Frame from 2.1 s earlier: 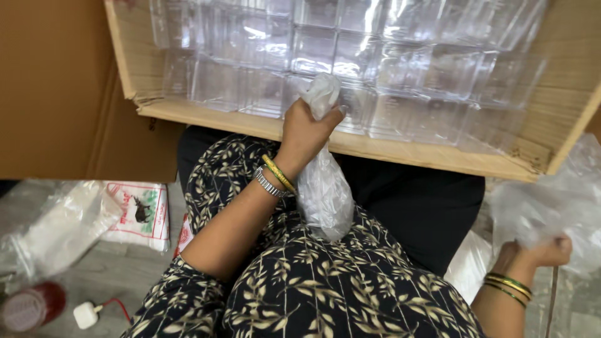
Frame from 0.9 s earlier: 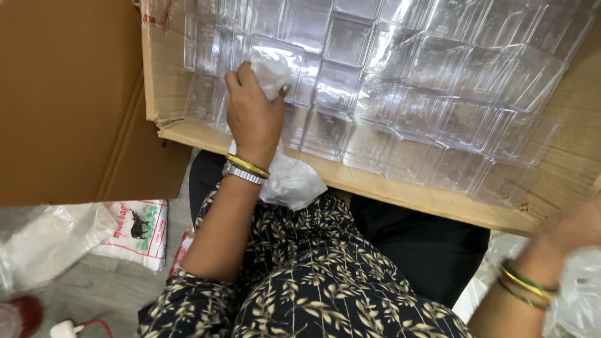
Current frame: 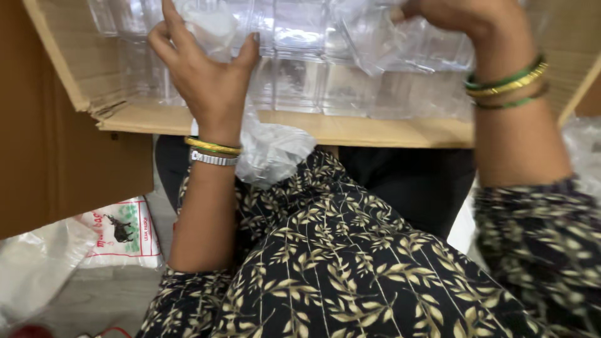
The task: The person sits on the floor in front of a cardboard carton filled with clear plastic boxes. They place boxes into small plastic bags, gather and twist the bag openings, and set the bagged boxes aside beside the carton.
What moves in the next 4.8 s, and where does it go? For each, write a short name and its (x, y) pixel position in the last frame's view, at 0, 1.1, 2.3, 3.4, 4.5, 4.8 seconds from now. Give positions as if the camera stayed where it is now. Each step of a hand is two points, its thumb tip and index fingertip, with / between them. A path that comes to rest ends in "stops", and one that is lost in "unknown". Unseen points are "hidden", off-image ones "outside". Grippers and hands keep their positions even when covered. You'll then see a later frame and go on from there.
bunch of thin plastic bags: (254, 127) (374, 180) (364, 201) (359, 159) (419, 169) (422, 167)
clear plastic bag: hidden hidden (401, 164) (411, 113) (563, 175) (547, 167)
clear plastic bag: hidden hidden hidden (318, 191) (368, 206) (359, 209)
left hand: (250, 47)/outside (413, 140)/(389, 79) (385, 155)/(376, 130) (380, 87)/(380, 89) (465, 128)/(451, 124) (444, 151)/(446, 129)

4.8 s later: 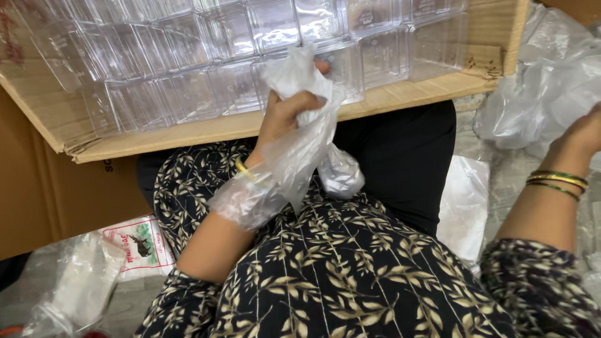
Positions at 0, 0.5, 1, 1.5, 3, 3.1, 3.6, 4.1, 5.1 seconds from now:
bunch of thin plastic bags: (317, 131) (281, 135) (237, 127) (277, 132) (296, 116) (305, 122) (327, 128) (308, 134) (256, 140)
clear plastic bag: hidden (294, 134) (275, 163) (298, 152) (352, 127) (379, 121) (567, 99) (562, 118) hidden
clear plastic bag: hidden hidden hidden hidden hidden hidden hidden (326, 93) (279, 101)
clear plastic bag: (263, 186) (255, 183) (256, 181) (256, 179) (322, 200) stops
left hand: (335, 110)/(328, 88) (290, 99)/(286, 82) (260, 120)/(251, 98) (290, 99)/(296, 103) (328, 87)/(329, 80) (331, 86)/(326, 87) (329, 81)/(329, 64) (321, 87)/(314, 62) (241, 70)/(234, 70)
right hand: (577, 88)/(573, 95) (309, 111)/(314, 97) (304, 102)/(305, 93) (340, 99)/(333, 113) (410, 81)/(375, 65) (407, 106)/(376, 88) outside (508, 64)/(505, 61) (286, 61)/(292, 52)

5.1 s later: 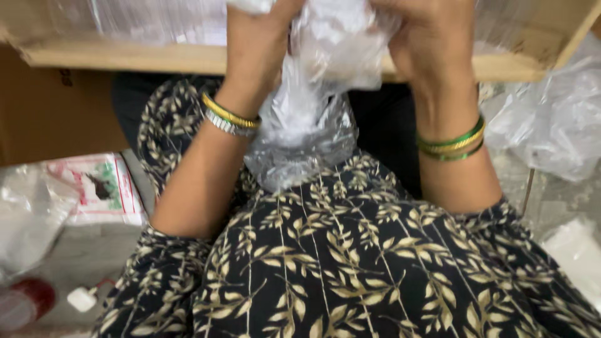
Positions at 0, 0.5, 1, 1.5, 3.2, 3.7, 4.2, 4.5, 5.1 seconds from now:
bunch of thin plastic bags: (296, 84) (288, 90) (292, 57) (283, 75) hidden (276, 170) (285, 117) (292, 111) (296, 116)
clear plastic bag: (343, 42) (342, 90) (334, 19) (342, 11) hidden hidden hidden hidden hidden
clear plastic bag: (305, 150) (305, 150) (305, 150) (305, 150) (271, 160) (313, 87) (328, 67) (340, 84) (347, 97)
left hand: outside (296, 22)/(309, 25) outside outside unknown
right hand: outside (409, 37)/(399, 52) outside outside (289, 154)/(280, 150) (374, 87)/(377, 82) (341, 166)/(327, 143) (353, 69)/(363, 64) (365, 83)/(354, 87)

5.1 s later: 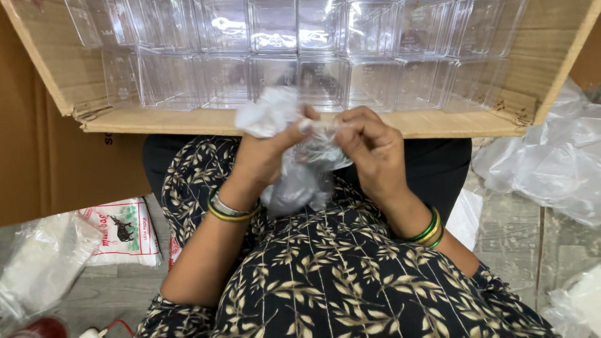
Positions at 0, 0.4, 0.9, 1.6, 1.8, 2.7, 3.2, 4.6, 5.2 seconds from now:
bunch of thin plastic bags: (286, 160) (287, 150) (297, 140) (307, 155) (297, 147) (344, 141) (328, 135) (286, 156) (267, 139)
clear plastic bag: (322, 146) (329, 107) (320, 81) (350, 64) (361, 121) (545, 149) (560, 150) hidden hidden
clear plastic bag: hidden hidden hidden hidden hidden hidden hidden (321, 142) (301, 100)
clear plastic box: hidden (324, 86) (323, 91) (352, 75) (364, 125) (544, 153) hidden hidden hidden
left hand: (305, 125)/(305, 107) (284, 78)/(297, 84) (303, 73)/(296, 66) (311, 71)/(323, 72) (323, 84)/(335, 86) (355, 80)/(364, 67) (346, 88)/(347, 69) (274, 83)/(295, 86) (269, 70)/(260, 64)
right hand: (341, 133)/(333, 136) (378, 101)/(380, 95) (352, 79)/(345, 66) (408, 73)/(390, 52) (401, 110)/(391, 90) (576, 154)/(587, 163) (568, 112)/(572, 98) (362, 66)/(349, 75) (321, 68)/(315, 54)

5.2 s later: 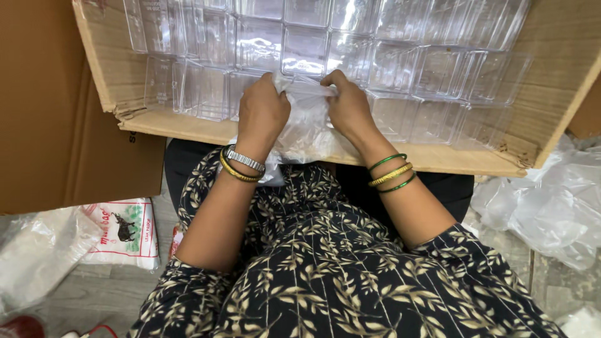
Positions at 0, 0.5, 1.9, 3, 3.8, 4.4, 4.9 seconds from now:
bunch of thin plastic bags: (272, 155) (296, 171) (330, 162) (335, 182) (320, 166) (328, 169) (326, 191)
clear plastic bag: (308, 122) (353, 135) (547, 194) hidden hidden hidden hidden
clear plastic bag: hidden hidden hidden (379, 160) (358, 138) (377, 155) (382, 229)
clear plastic box: (302, 103) (352, 126) hidden hidden hidden hidden hidden
clear plastic box: hidden hidden hidden (387, 108) (369, 112) (382, 137) (386, 217)
left hand: (283, 93)/(275, 87) (321, 95)/(326, 100) (350, 115)/(341, 100) (359, 126)/(362, 127) (352, 100)/(344, 99) (358, 103)/(354, 112) (377, 149)/(372, 151)
right hand: (330, 96)/(325, 83) (385, 99)/(363, 81) (559, 159)/(563, 150) (435, 129)/(425, 138) (399, 114)/(390, 96) (425, 117)/(402, 96) (435, 189)/(409, 177)

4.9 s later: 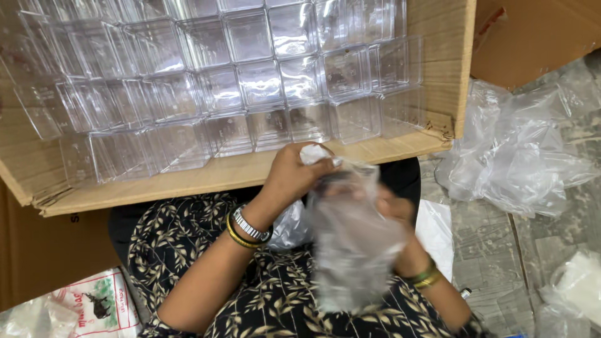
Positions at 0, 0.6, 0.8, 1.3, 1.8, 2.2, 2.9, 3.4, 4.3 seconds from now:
bunch of thin plastic bags: (293, 211) (267, 196) (271, 192) (278, 183) (288, 182) (285, 181) (284, 206) (277, 180) (281, 196)
clear plastic bag: (352, 235) (502, 146) (508, 157) hidden hidden hidden hidden hidden hidden
clear plastic bag: hidden hidden hidden hidden hidden (292, 142) (290, 183) (292, 109) (338, 194)
clear plastic box: (355, 221) (497, 152) hidden hidden hidden hidden hidden hidden hidden
clear plastic box: hidden hidden hidden hidden hidden hidden (306, 122) (297, 129) (343, 194)
left hand: (329, 157)/(326, 160) (260, 126)/(269, 126) (262, 130)/(270, 133) (268, 131)/(269, 126) (270, 115)/(273, 111) (280, 130)/(273, 120) (266, 145)/(277, 146) (274, 114)/(262, 115) (300, 136)/(308, 141)
right hand: (388, 182)/(361, 177) (483, 153)/(504, 147) (504, 81)/(520, 78) (287, 66)/(303, 16) (279, 129)/(281, 119) (316, 123)/(320, 117) (335, 135)/(329, 137) (313, 113)/(309, 107) (361, 158)/(338, 158)

